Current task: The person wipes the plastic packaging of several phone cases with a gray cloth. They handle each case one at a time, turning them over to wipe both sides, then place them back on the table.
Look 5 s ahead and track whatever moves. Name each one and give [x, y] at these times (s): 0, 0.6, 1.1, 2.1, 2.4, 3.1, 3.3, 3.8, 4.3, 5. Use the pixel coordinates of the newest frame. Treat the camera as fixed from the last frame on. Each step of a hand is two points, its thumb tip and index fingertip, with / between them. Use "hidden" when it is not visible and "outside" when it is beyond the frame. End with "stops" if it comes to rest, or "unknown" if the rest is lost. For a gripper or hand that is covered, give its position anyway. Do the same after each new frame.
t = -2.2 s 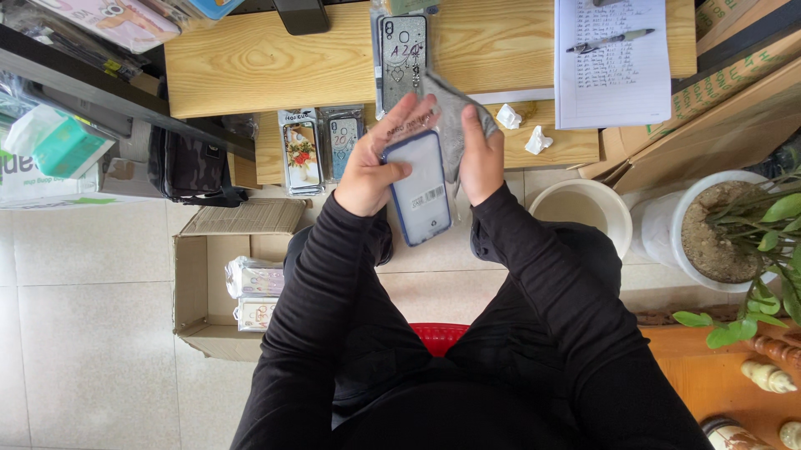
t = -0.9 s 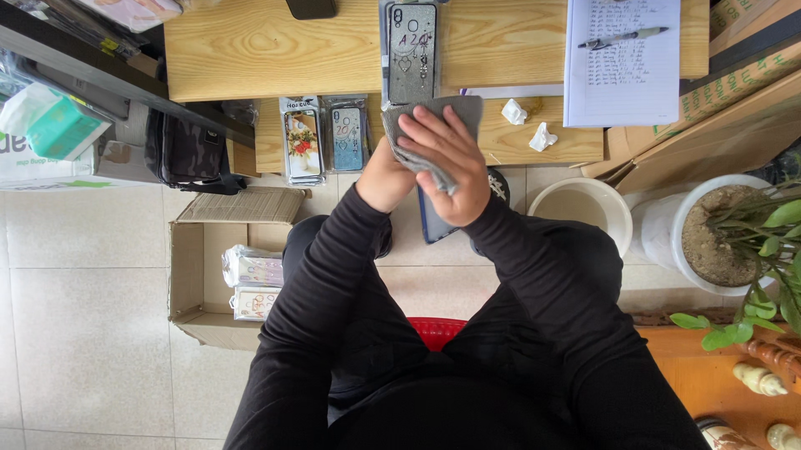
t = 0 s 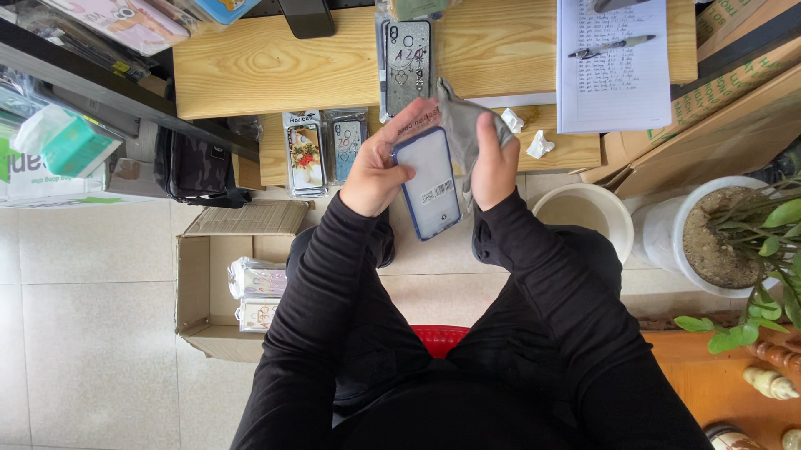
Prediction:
gray cloth: [466, 129] [458, 121] [476, 118] [477, 118] [440, 120] [422, 147] [447, 122] [510, 84] [425, 149] [490, 102]
bagged navy-edged translucent phone case: [428, 180] [434, 197] [416, 163] [428, 159] [419, 159] [412, 96] [445, 133] [459, 156] [357, 93] [418, 121]
left hand: [423, 178]/[420, 105] [422, 192]/[440, 120] [405, 141]/[399, 107] [411, 136]/[416, 108] [397, 126]/[406, 101] [349, 113]/[397, 88] [412, 136]/[445, 116] [441, 186]/[454, 123] [338, 110]/[325, 79] [397, 130]/[401, 94]
right hand: [489, 119]/[470, 112] [456, 134]/[449, 99] [509, 99]/[510, 109] [499, 105]/[494, 114] [430, 169]/[421, 123] [392, 193]/[384, 142] [422, 159]/[426, 104] [531, 81]/[522, 68] [429, 178]/[417, 131] [517, 99]/[506, 92]

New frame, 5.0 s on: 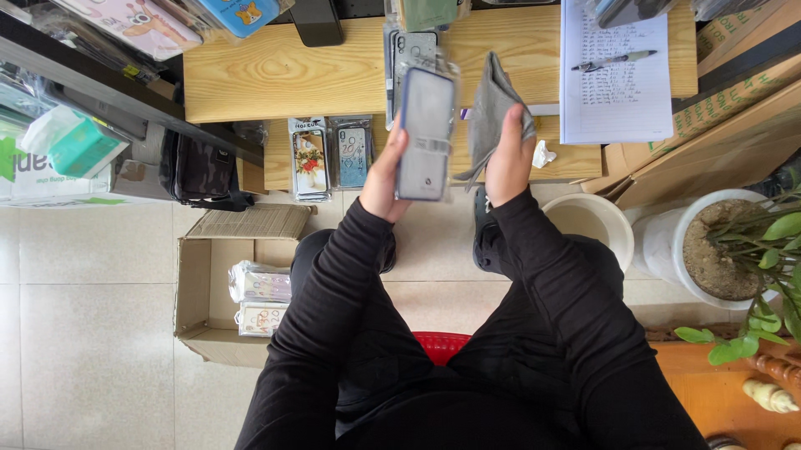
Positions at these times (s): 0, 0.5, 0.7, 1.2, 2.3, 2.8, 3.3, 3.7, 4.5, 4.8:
gray cloth: [496, 115] [416, 176] [450, 149] [516, 111] [429, 164] [500, 128] [513, 118] [478, 128] [458, 136] [459, 162]
bagged navy-edged translucent phone case: [425, 131] [401, 106] [437, 139] [483, 158] [358, 97] [400, 95] [416, 70] [410, 64] stops
left hand: [405, 140]/[409, 105] [384, 136]/[391, 92] [431, 150]/[433, 109] [480, 187]/[471, 142] [363, 120]/[348, 118] [398, 94]/[379, 87] [400, 73]/[381, 51] [423, 96]/[412, 73] [448, 127]/[423, 124] [458, 127]/[434, 122]
right hand: [523, 113]/[511, 105] [422, 204]/[406, 158] [460, 176]/[446, 129] [552, 112]/[496, 102] [431, 176]/[421, 145] [547, 113]/[531, 116] [570, 100]/[576, 93] [512, 107]/[495, 102] [495, 126]/[470, 117] [482, 132]/[454, 127]

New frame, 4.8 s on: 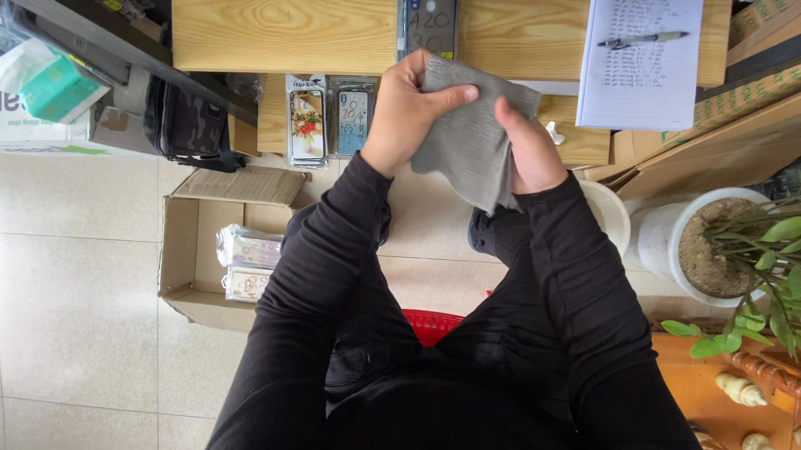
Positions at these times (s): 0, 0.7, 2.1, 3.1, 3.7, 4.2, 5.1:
gray cloth: [473, 135] [532, 125] [554, 79] [489, 89] [433, 144] [532, 84] [443, 140]
bagged blue glitter phone case: [353, 120] [334, 77] [499, 43] [478, 74] [403, 52] [465, 105] [421, 61]
left hand: [477, 96]/[451, 88] [339, 99]/[326, 133] [485, 122]/[448, 60] [442, 127]/[473, 94] [364, 62]/[374, 21] [458, 115]/[450, 64] [387, 72]/[394, 31]
right hand: [502, 104]/[470, 96] [564, 121]/[557, 100] [589, 72]/[578, 60] [450, 153]/[447, 90] [419, 199]/[400, 161] [516, 151]/[510, 71] [417, 199]/[403, 151]

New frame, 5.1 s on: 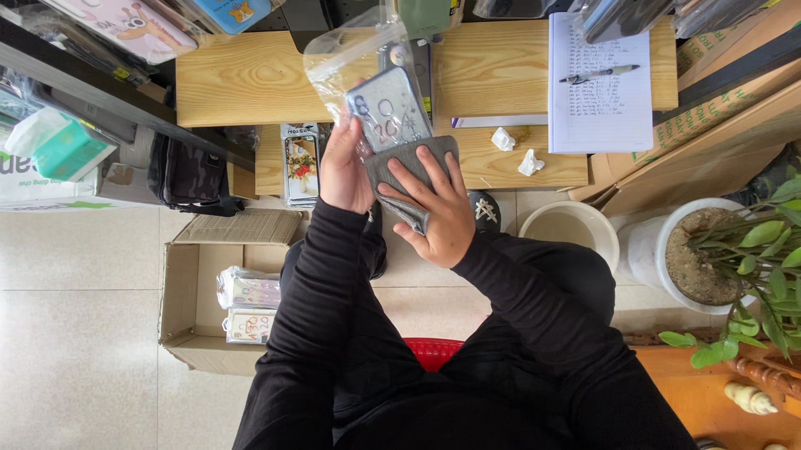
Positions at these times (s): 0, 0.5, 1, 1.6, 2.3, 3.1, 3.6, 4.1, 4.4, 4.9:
gray cloth: [413, 179] [459, 169] [490, 138] [435, 180] [450, 151] [484, 139] [450, 145] [446, 155] [463, 147] [470, 153]
bagged blue glitter phone case: [387, 112] [364, 111] [450, 160] [364, 109] [439, 172] [437, 191] [434, 212] [434, 223] [431, 205] [419, 192]
left hand: [359, 123]/[363, 88] [345, 117]/[335, 83] [444, 162]/[448, 134] [342, 115]/[334, 87] [444, 182]/[447, 161] [436, 190]/[454, 140] [434, 193]/[441, 148] [435, 201]/[442, 178] [433, 198]/[431, 135] [418, 191]/[420, 121]
right hand: [393, 234]/[377, 192] [491, 161]/[484, 156] [488, 151]/[477, 119] [449, 171]/[440, 171] [432, 200]/[424, 151] [496, 136]/[481, 131] [449, 187]/[423, 154] [436, 201]/[412, 167] [474, 172]/[452, 135] [498, 162]/[483, 153]

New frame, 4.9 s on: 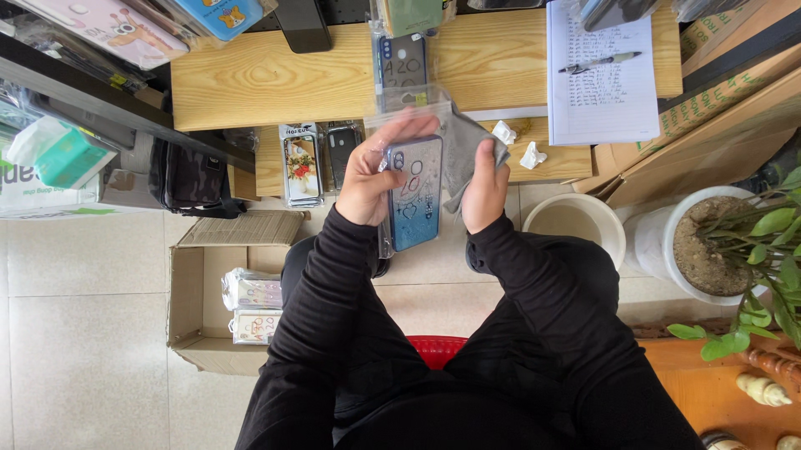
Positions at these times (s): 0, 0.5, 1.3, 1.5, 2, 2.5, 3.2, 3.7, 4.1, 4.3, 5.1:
gray cloth: [466, 148] [451, 137] [432, 156] [439, 149] [435, 154] [461, 149] [447, 145] [480, 126] [440, 142] [438, 153] [441, 158]
bagged blue glitter phone case: [413, 190] [425, 202] [427, 226] [424, 216] [430, 227] [417, 204] [417, 192] [427, 197] [426, 211] [420, 226] [419, 231]
left hand: [412, 189]/[411, 117] [422, 201]/[429, 126] [436, 199]/[445, 174] [422, 210]/[431, 152] [423, 209]/[424, 142] [401, 198]/[405, 118] [413, 196]/[415, 110] [420, 195]/[421, 111] [426, 201]/[422, 120] [432, 197]/[445, 154] [438, 197]/[438, 133]
right hand: [494, 156]/[480, 147] [450, 157]/[456, 118] [419, 214]/[390, 165] [442, 194]/[412, 159] [428, 203]/[400, 164] [465, 176]/[449, 138] [440, 169]/[440, 134] [484, 153]/[472, 109] [430, 196]/[417, 142] [415, 214]/[399, 155] [415, 207]/[396, 162]

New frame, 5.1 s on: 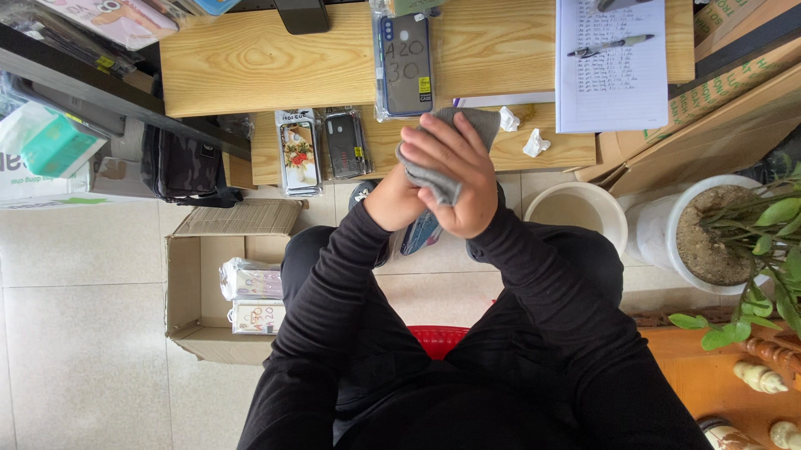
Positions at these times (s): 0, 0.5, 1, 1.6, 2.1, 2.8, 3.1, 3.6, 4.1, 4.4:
gray cloth: [447, 148] [469, 120] [440, 136] [444, 143] [455, 135] [477, 121] [444, 132] [484, 116] [409, 169] [428, 147]
bagged blue glitter phone case: [422, 222] [434, 201] [432, 220] [426, 202] [431, 195] [439, 184] [424, 202] [442, 194] [439, 170] [428, 183]
left hand: [442, 187]/[443, 120] [439, 183]/[432, 102] [435, 170]/[437, 123] [398, 143]/[434, 120] [458, 187]/[455, 128] [429, 183]/[440, 110] [428, 203]/[444, 116] [429, 165]/[450, 112] [339, 136]/[416, 95] [339, 153]/[421, 101]
right hand: [420, 199]/[400, 151] [474, 135]/[463, 106] [433, 174]/[416, 128] [419, 192]/[415, 139] [437, 166]/[448, 114] [475, 164]/[472, 109] [440, 160]/[442, 109] [499, 123]/[487, 107] [393, 235]/[376, 176] [405, 199]/[392, 150]

